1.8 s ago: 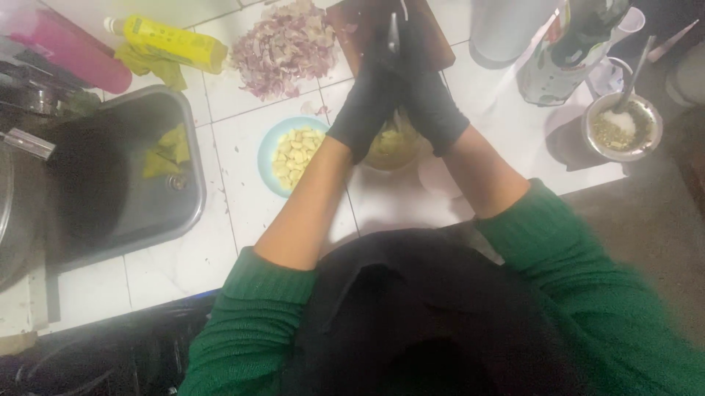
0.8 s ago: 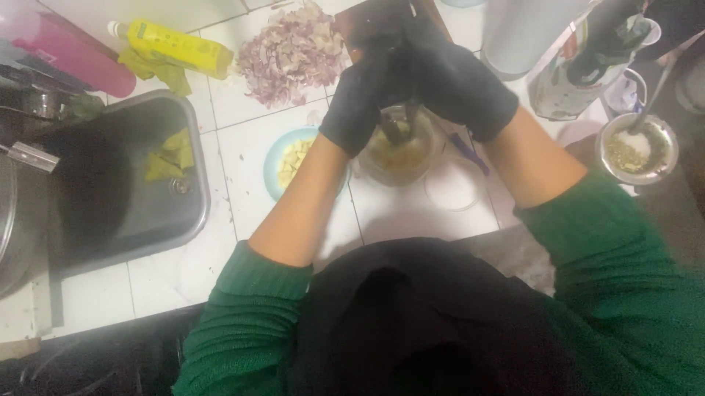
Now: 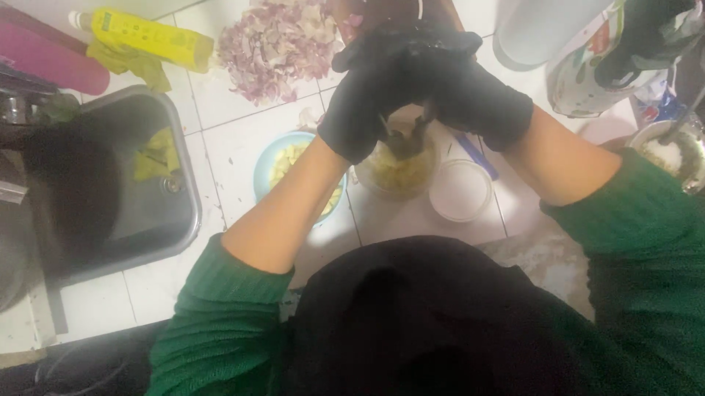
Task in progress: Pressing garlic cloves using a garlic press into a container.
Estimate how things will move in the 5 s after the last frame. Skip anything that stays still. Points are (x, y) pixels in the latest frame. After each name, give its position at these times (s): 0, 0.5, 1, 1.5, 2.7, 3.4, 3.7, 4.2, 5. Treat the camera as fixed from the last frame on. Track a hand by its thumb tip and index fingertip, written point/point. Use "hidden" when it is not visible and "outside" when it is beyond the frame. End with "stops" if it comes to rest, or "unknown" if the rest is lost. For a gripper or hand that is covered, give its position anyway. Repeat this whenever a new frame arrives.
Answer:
metal garlic press: (405, 132) (401, 142) (403, 143) (407, 138) (410, 115) (412, 115) (442, 105) (445, 105) (423, 117)
left hand: (413, 122)/(431, 51) (398, 94)/(403, 67) (404, 85)/(412, 55) (435, 115)/(435, 61) (423, 88)/(424, 51) (282, 70)/(310, 91) (418, 108)/(433, 88) (420, 117)/(429, 105) (313, 101)/(331, 91)
right hand: (385, 87)/(356, 59) (402, 75)/(385, 66) (415, 88)/(403, 66) (412, 89)/(400, 73) (420, 48)/(409, 32) outside/(544, 55) outside/(534, 52) outside/(538, 42) outside/(520, 20)

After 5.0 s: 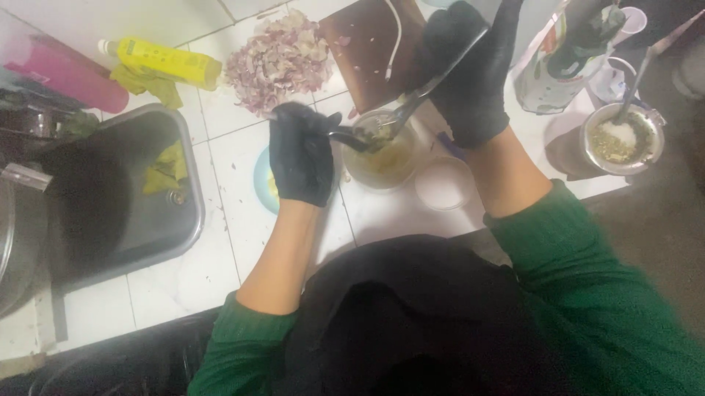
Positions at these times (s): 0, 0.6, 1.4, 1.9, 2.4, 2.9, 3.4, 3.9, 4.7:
metal garlic press: (386, 126) (382, 130) (372, 137) (341, 142) (380, 149) (367, 156) (378, 153) stops
left hand: (285, 116)/(302, 107) (282, 127)/(295, 126) (288, 135)/(301, 133) (292, 132)/(302, 129) (340, 135)/(345, 131) (330, 84)/(352, 58) (376, 116)/(392, 85) (365, 97)/(375, 78) (373, 102)/(380, 71)
right hand: outside/(465, 38) (398, 97)/(397, 93) (454, 67)/(451, 62) (337, 147)/(346, 135) (438, 58)/(435, 75) (378, 64)/(347, 43) (343, 117)/(315, 82) (363, 96)/(339, 94) (348, 108)/(336, 63)

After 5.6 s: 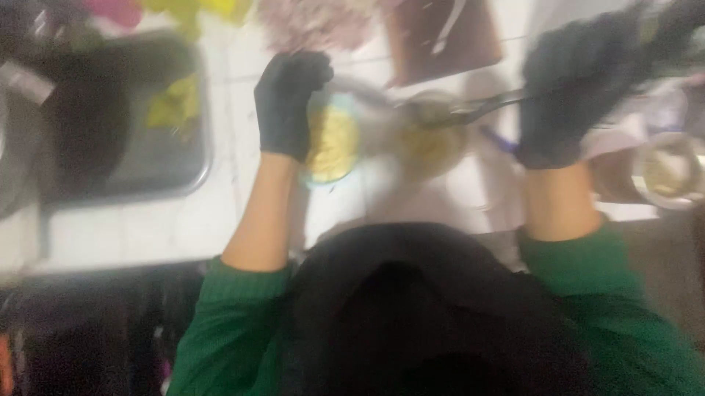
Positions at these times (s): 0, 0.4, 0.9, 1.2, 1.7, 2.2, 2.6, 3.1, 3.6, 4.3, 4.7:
metal garlic press: (441, 112) (431, 118) (427, 117) (433, 117) (447, 107) (471, 111) (458, 122) (442, 127) (445, 126) stops
peeled garlic clove: hidden hidden hidden hidden hidden (434, 117) (448, 124) hidden hidden hidden hidden
left hand: (305, 76)/(317, 79) (324, 152)/(327, 148) (328, 141)/(325, 142) (325, 141)/(323, 142) (327, 141)/(327, 142) (419, 116)/(441, 84) (373, 76)/(375, 44) (446, 69)/(442, 34) (427, 63)/(428, 28) (450, 21)/outside (458, 24)/(479, 15)
right hand: (636, 33)/(592, 71) (606, 43)/(570, 85) (591, 21)/(560, 80) (604, 15)/(564, 74) outside/(564, 62) (597, 2)/(557, 59) (577, 5)/(550, 56) (453, 61)/(443, 34) (439, 30)/(417, 6) (477, 22)/outside (478, 47)/(475, 13)

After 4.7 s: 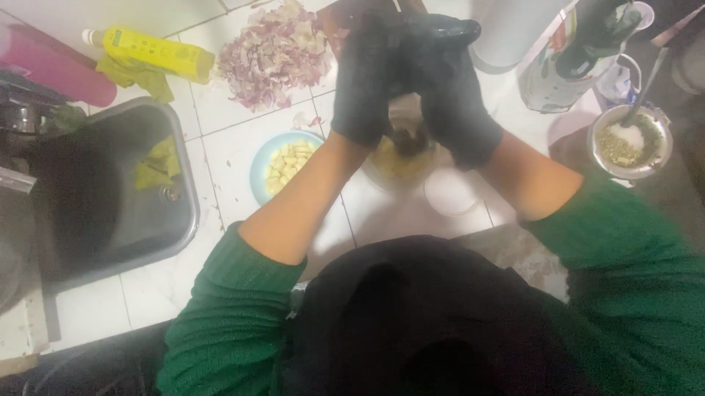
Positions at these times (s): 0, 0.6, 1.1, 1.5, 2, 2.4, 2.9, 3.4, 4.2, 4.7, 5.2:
metal garlic press: (408, 132) (400, 119) (396, 134) (402, 135) (396, 136) (413, 129) (438, 118) (407, 139) (399, 163) (407, 155) (414, 158)
peeled garlic clove: hidden hidden hidden hidden hidden (299, 175) (343, 160) (402, 140) hidden hidden hidden
left hand: (391, 41)/(412, 31) (387, 58)/(389, 55) (253, 75)/(297, 92) (286, 169)/(285, 170) (317, 165)/(313, 163) (316, 163)/(304, 159) (403, 130)/(402, 132) (265, 98)/(300, 73) (386, 122)/(395, 88) (406, 99)/(409, 60) (409, 77)/(416, 50)
right hand: (417, 58)/(409, 30) (429, 54)/(433, 44) (554, 36)/(511, 85) (563, 41)/(529, 85) (550, 26)/(511, 73) (557, 10)/(516, 65) (563, 7)/(515, 66) (546, 5)/(506, 72) (386, 102)/(359, 82) (401, 92)/(384, 89) (408, 84)/(404, 61)

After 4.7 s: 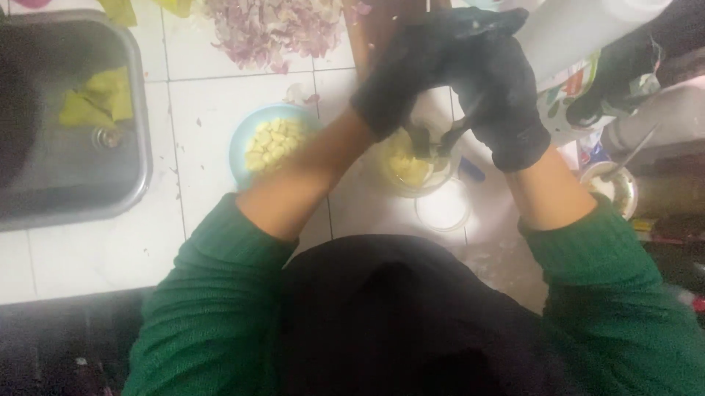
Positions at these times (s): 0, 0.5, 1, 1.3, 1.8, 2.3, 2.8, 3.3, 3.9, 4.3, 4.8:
metal garlic press: (432, 137) (440, 141) (440, 147) (443, 150) (440, 129) (451, 113) hidden hidden hidden (444, 131) (438, 124)
left hand: (443, 80)/(464, 38) (458, 56)/(475, 29) (473, 47)/(482, 20) (474, 49)/(471, 17) (471, 72)/(448, 8) (485, 124)/(454, 27) (475, 119)/(427, 26) (491, 96)/(445, 39) (482, 73)/(444, 39) (462, 81)/(460, 59) (424, 94)/(425, 62)
right hand: (448, 68)/(434, 60) (461, 61)/(471, 34) (458, 63)/(472, 34) (436, 57)/(436, 28) (487, 30)/outside (462, 47)/(448, 23) (451, 60)/(447, 36) (433, 65)/(434, 55) (458, 54)/(451, 52) (479, 39)/(472, 38) (560, 41)/(529, 41)

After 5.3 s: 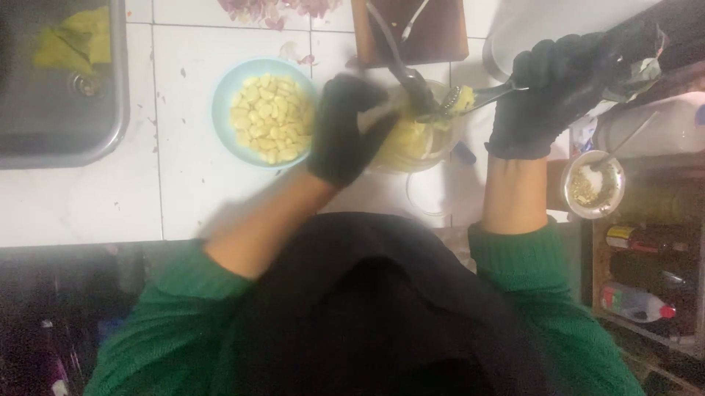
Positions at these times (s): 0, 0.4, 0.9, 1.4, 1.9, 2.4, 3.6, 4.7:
metal garlic press: (438, 107) (472, 99) (458, 105) (442, 106) (433, 106) (445, 97) (455, 110) (432, 103)
left hand: (396, 114)/(385, 100) (464, 102)/(490, 90) (434, 128)/(430, 124) (391, 154)/(376, 154) (386, 131)/(387, 124) (263, 77)/(260, 77) (435, 97)/(423, 101) (304, 118)/(302, 115)
right hand: (613, 49)/(577, 59) (601, 56)/(576, 45) (596, 57)/(564, 52) (609, 58)/(581, 50) (617, 47)/(576, 59) (587, 70)/(572, 85) (601, 53)/(575, 59) (584, 55)/(559, 66)

